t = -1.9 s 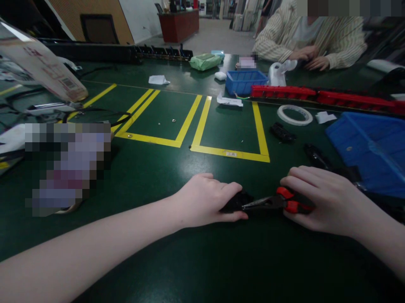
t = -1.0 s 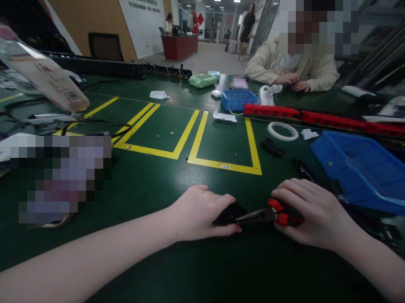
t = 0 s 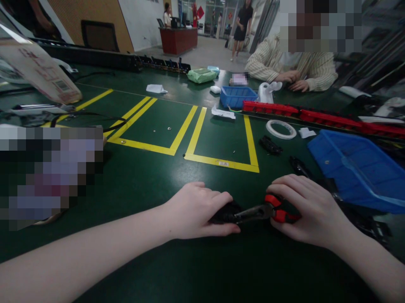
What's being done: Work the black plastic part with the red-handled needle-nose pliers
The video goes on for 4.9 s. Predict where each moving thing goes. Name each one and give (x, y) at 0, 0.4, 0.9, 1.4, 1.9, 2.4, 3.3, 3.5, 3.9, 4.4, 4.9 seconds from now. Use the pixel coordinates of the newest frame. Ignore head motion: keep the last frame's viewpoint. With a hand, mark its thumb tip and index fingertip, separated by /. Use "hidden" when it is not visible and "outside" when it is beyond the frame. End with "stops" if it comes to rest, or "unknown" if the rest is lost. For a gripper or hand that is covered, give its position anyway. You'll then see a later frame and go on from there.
right hand: (274, 209)/(269, 194) (273, 209)/(268, 197) (273, 210)/(268, 200) (272, 209)/(269, 199) (273, 208)/(270, 198) (273, 206)/(271, 193) (273, 208)/(270, 198) (274, 208)/(270, 197) (271, 208)/(269, 202) (269, 208)/(267, 204) (271, 209)/(268, 205)

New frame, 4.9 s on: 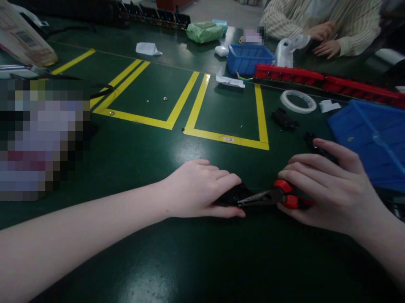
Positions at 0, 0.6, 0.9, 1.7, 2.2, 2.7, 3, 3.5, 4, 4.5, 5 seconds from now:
left hand: (243, 217)/(236, 188) (243, 216)/(235, 188) (243, 216)/(236, 188) (242, 208)/(257, 179) (242, 206)/(257, 180) (241, 207)/(249, 171) (242, 209)/(247, 172) (243, 211)/(243, 177) (242, 213)/(240, 182) stops

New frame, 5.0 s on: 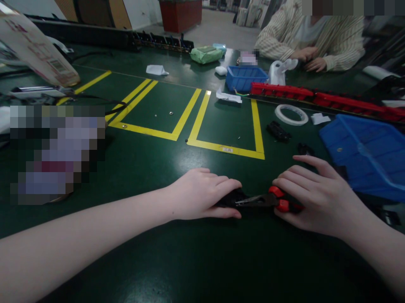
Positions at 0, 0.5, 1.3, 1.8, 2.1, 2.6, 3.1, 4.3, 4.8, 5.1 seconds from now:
red-handled needle-nose pliers: (276, 199) (273, 201) (278, 195) (277, 192) (273, 193) (271, 195) (276, 196) (268, 196) stops
black plastic part: (229, 199) (228, 200) (228, 197) (230, 192) (224, 190) (223, 200) (227, 204) (231, 205) stops
left hand: (240, 219)/(239, 189) (238, 218)/(239, 189) (233, 211)/(244, 181) (221, 190)/(240, 169) (223, 195)/(240, 169) (227, 226)/(241, 183) (221, 224)/(247, 187) (230, 231)/(244, 187) (230, 231)/(244, 186) (228, 226)/(241, 199)
right hand: (276, 196)/(277, 192) (273, 198)/(274, 194) (277, 193)/(273, 179) (272, 187)/(271, 175) (274, 188)/(268, 173) (264, 204)/(271, 177) (278, 196)/(274, 180) (273, 190)/(272, 184) stops

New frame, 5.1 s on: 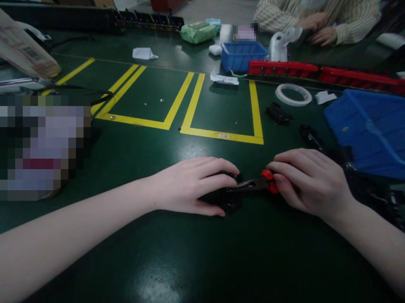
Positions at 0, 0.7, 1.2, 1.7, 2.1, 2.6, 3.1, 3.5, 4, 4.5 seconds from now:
left hand: (224, 213)/(237, 185) (225, 205)/(232, 192) (230, 212)/(240, 169) stops

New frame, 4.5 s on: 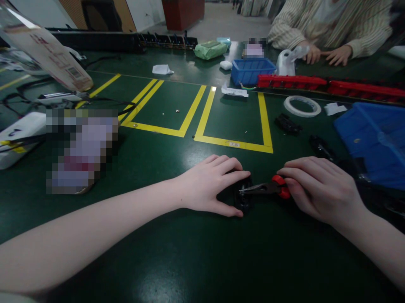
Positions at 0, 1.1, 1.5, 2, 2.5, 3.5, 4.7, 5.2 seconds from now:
red-handled needle-nose pliers: (278, 187) (280, 185) (279, 186) (281, 186) (279, 186) (276, 187) (297, 198) (299, 200)
black plastic part: (242, 194) (246, 194) (245, 196) (242, 194) (243, 196) (242, 194) (240, 186) (241, 191)
left hand: (241, 217)/(250, 176) (246, 218)/(251, 176) (246, 221)/(251, 177) (241, 213)/(251, 175) (240, 215)/(252, 176) (238, 215)/(251, 177) (245, 201)/(250, 162) (234, 197)/(249, 182)
right hand: (285, 180)/(279, 176) (288, 178)/(279, 178) (287, 178)/(278, 179) (288, 177)/(280, 179) (286, 178)/(278, 178) (281, 179)/(277, 176) (297, 197)/(303, 178) (295, 200)/(297, 181)

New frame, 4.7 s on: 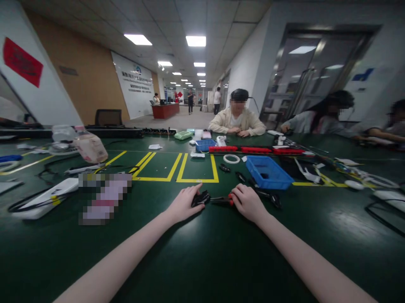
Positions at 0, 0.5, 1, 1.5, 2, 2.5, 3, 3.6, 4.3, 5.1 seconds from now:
red-handled needle-nose pliers: (230, 200) (231, 201) (224, 203) (230, 202) (227, 196) (232, 198) (233, 211) (231, 212) stops
black plastic part: (201, 199) (202, 201) (195, 205) (197, 205) (197, 205) (200, 207) (201, 214) stops
left hand: (204, 205)/(204, 185) (198, 204)/(206, 196) (197, 208)/(201, 199) (198, 209)/(203, 199) (199, 210)/(200, 200) (203, 210)/(203, 208) (206, 218)/(207, 215) stops
right hand: (229, 199)/(229, 190) (229, 202)/(228, 192) (225, 212)/(224, 201) (235, 207)/(236, 196) (231, 203)/(230, 189) (234, 205)/(235, 191) (238, 216)/(233, 200) (234, 218)/(231, 202) stops

